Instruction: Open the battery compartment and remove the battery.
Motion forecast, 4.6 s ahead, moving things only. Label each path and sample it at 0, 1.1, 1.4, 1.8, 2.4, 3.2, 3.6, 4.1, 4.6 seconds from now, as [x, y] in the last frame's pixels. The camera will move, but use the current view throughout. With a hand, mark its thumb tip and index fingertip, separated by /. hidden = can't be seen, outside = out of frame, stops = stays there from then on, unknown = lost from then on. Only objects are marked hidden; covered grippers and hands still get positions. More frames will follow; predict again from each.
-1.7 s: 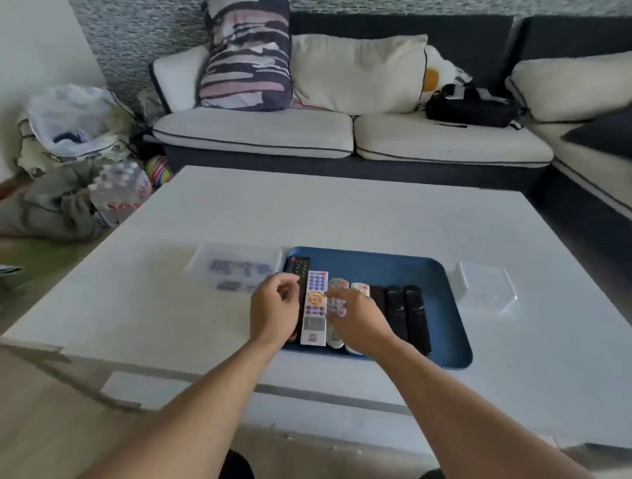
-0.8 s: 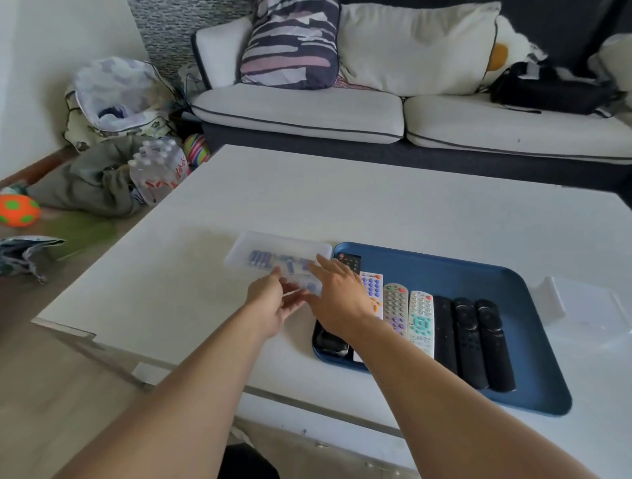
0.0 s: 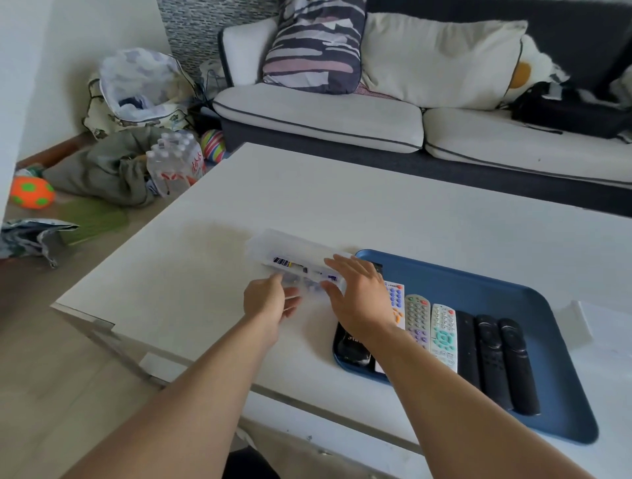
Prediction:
black remote control in plastic wrap: [359, 316] [359, 316] [359, 316] [369, 314] [418, 255] [450, 275] [460, 279] [446, 280] [382, 281]
black battery cover: hidden hidden hidden hidden hidden [435, 306] [450, 309] [435, 313] [416, 314]
left hand: [275, 275]/[284, 282] [291, 280]/[274, 285] [363, 319]/[350, 309] [380, 356]/[354, 326] [400, 297]/[394, 300] [452, 314]/[445, 305] [483, 335]/[454, 300] [437, 288]/[450, 288] [368, 259]/[386, 267]
right hand: [326, 278]/[328, 255] [376, 279]/[362, 264] [389, 328]/[393, 288] [398, 381]/[416, 316] [434, 296]/[431, 285] [453, 276]/[432, 272] [472, 298]/[465, 282] [451, 295]/[447, 293] [415, 291]/[423, 287]

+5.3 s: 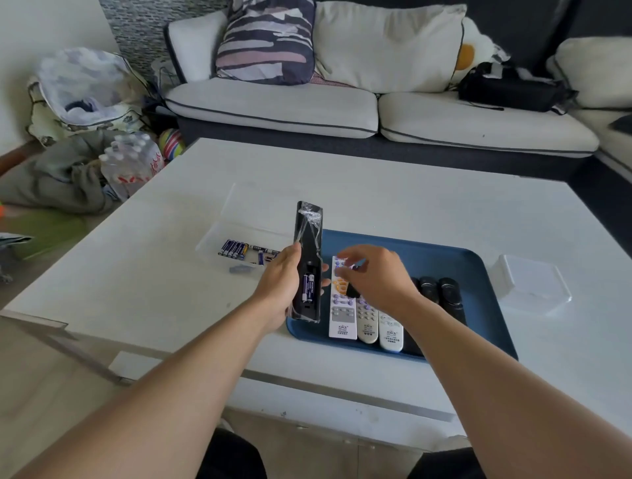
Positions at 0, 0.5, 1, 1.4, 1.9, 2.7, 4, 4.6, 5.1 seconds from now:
black remote control in plastic wrap: [308, 262] [310, 260] [320, 254] [321, 247] [313, 248] [327, 239] [364, 235] [338, 238] [315, 282]
blue AAA battery: [309, 288] [313, 289] [321, 284] [325, 277] [321, 269] hidden hidden hidden hidden
left hand: [296, 243]/[312, 252] [298, 250]/[317, 253] [309, 244]/[328, 248] [309, 239]/[329, 246] [306, 238]/[331, 252] [319, 232]/[337, 233] [361, 243]/[364, 219] [334, 234]/[343, 228] [325, 273]/[322, 277]
right hand: [339, 267]/[337, 256] [312, 291]/[309, 275] [312, 294]/[320, 285] [323, 285]/[320, 269] [327, 286]/[316, 282] [352, 267]/[343, 268] [357, 274]/[356, 267] [362, 254]/[348, 267] [355, 273]/[349, 259]

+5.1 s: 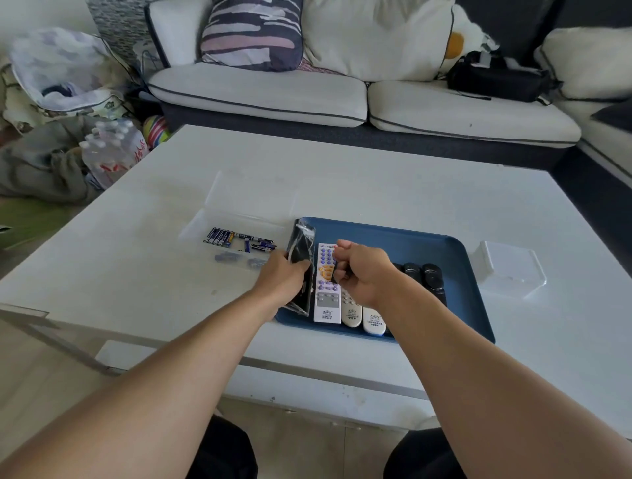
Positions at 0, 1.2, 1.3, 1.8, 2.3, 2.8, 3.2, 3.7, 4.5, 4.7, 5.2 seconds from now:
black remote control in plastic wrap: [300, 268] [301, 283] stops
small translucent lidded box: [510, 269] [510, 269] [510, 269] [523, 283] [530, 291] [541, 317] [523, 319] [512, 300] [515, 289] stops
left hand: [310, 259]/[307, 263] [450, 279]/[448, 246] [469, 284]/[465, 247] [508, 300]/[496, 242] [520, 322]/[496, 259] [516, 343]/[522, 251] [515, 347]/[503, 287] [520, 344]/[498, 264] [348, 257]/[334, 221] [272, 251]/[274, 242] [222, 260]/[233, 252]
right hand: [339, 259]/[334, 245] [523, 278]/[526, 237] [533, 289]/[527, 252] [526, 289]/[520, 274] [548, 302]/[544, 293] [567, 273]/[584, 249] [511, 293]/[515, 289] [512, 312]/[497, 291] [400, 243]/[381, 236] [349, 258]/[326, 251] [289, 250]/[277, 241]

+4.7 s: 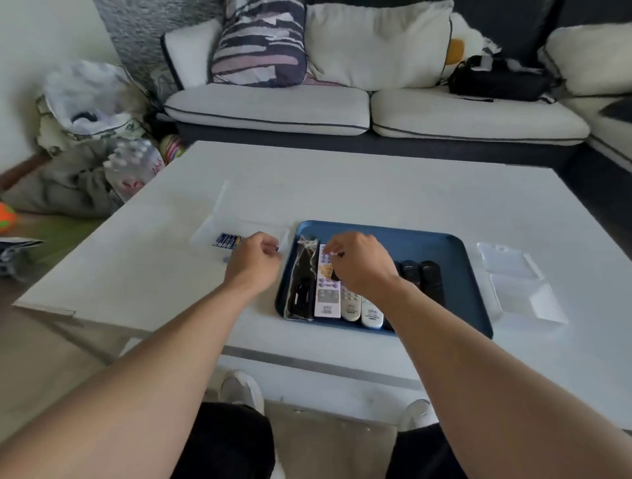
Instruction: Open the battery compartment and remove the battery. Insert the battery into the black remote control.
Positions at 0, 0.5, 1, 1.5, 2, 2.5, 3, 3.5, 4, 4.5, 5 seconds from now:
black remote control in plastic wrap: [302, 278] [302, 278] [302, 278] [302, 278] [302, 278] [302, 278] [302, 278] [302, 278] [304, 276] [306, 271] [308, 234]
blue AAA battery: hidden hidden hidden hidden hidden [265, 227] [319, 239] [341, 243] [345, 252] [344, 255] [342, 243]
blue AAA battery: hidden hidden hidden hidden hidden [263, 240] [335, 248] [361, 255] [364, 260] [357, 263] [357, 250]
left hand: [274, 251]/[276, 243] [229, 261]/[239, 253] [206, 269]/[225, 256] [214, 267]/[212, 248] [218, 271]/[207, 240] [217, 244]/[222, 227] [302, 277]/[298, 272] [313, 293]/[297, 287] [317, 296]/[293, 291] [305, 277]/[294, 290] [309, 236]/[300, 243]
right hand: [345, 255]/[324, 249] [289, 250]/[278, 242] [274, 260]/[262, 256] [257, 253]/[252, 251] [241, 263]/[233, 261] [264, 231]/[258, 227] [322, 231]/[314, 236] [347, 239]/[340, 243] [349, 244]/[343, 244] [340, 249]/[329, 252] [338, 229]/[336, 240]

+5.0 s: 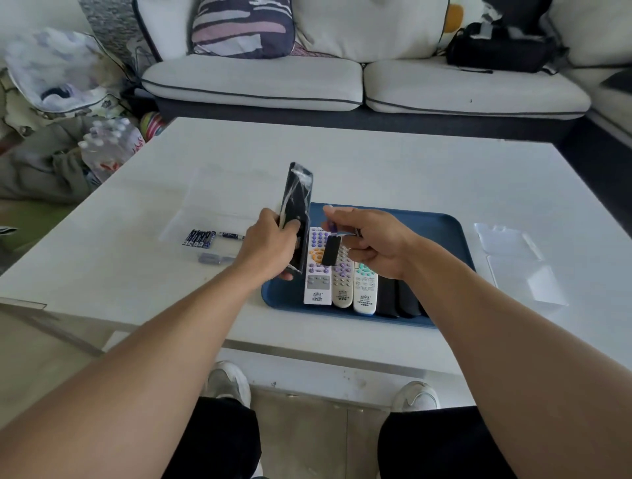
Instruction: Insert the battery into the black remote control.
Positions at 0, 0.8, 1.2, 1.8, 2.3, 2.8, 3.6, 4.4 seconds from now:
black remote control in plastic wrap: [295, 217] [314, 209] [304, 210] [292, 205] [304, 206] [311, 210] [308, 219] [311, 217]
blue AAA battery: [332, 226] [315, 221] [311, 230] [305, 224] [306, 237] [314, 243] [311, 250] [312, 249]
blue AAA battery: [348, 233] [353, 213] [344, 221] [344, 226] [343, 230] [343, 229] [344, 228] [319, 250]
left hand: [296, 219]/[287, 227] [292, 200]/[321, 225] [288, 203]/[307, 214] [286, 201]/[301, 206] [298, 208]/[315, 209] [305, 210]/[319, 211] [313, 240]/[320, 218] [304, 216]/[322, 218]
right hand: [327, 210]/[325, 223] [319, 214]/[321, 203] [311, 233]/[318, 229] [315, 229]/[311, 220] [303, 253]/[319, 236] [309, 229]/[334, 234] [344, 213]/[341, 212] [317, 233]/[317, 231]

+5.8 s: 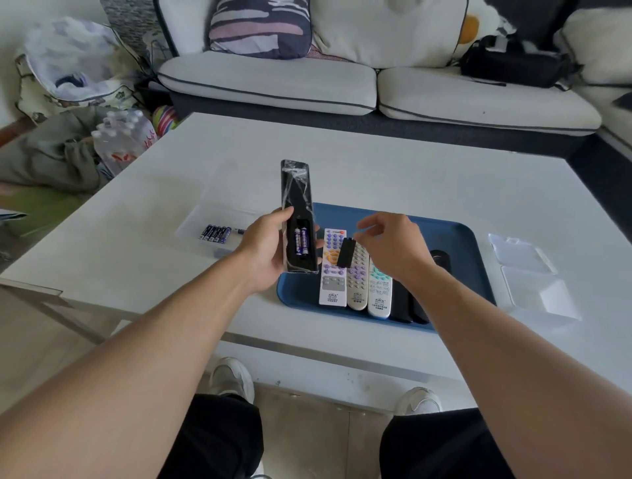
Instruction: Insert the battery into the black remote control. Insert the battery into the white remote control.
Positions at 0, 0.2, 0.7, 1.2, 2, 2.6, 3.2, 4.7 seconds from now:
black remote control in plastic wrap: [298, 216] [299, 221] [297, 221] [299, 224] [339, 221] [333, 215] [309, 248] [309, 249]
black battery cover: [346, 253] [345, 252] [346, 250] [344, 219] [343, 246] [337, 247] hidden hidden
left hand: [295, 213]/[312, 218] [301, 248]/[311, 223] [301, 252]/[310, 224] [299, 247]/[310, 226] [341, 208]/[359, 225] [338, 221]/[344, 213] [327, 247]/[314, 254] [312, 272]/[313, 252]
right hand: [359, 230]/[359, 224] [340, 243]/[354, 225] [332, 259]/[351, 237] [341, 214]/[349, 201] [334, 253]/[342, 218] [332, 248]/[360, 234] [337, 252]/[338, 239] [329, 304]/[326, 262]

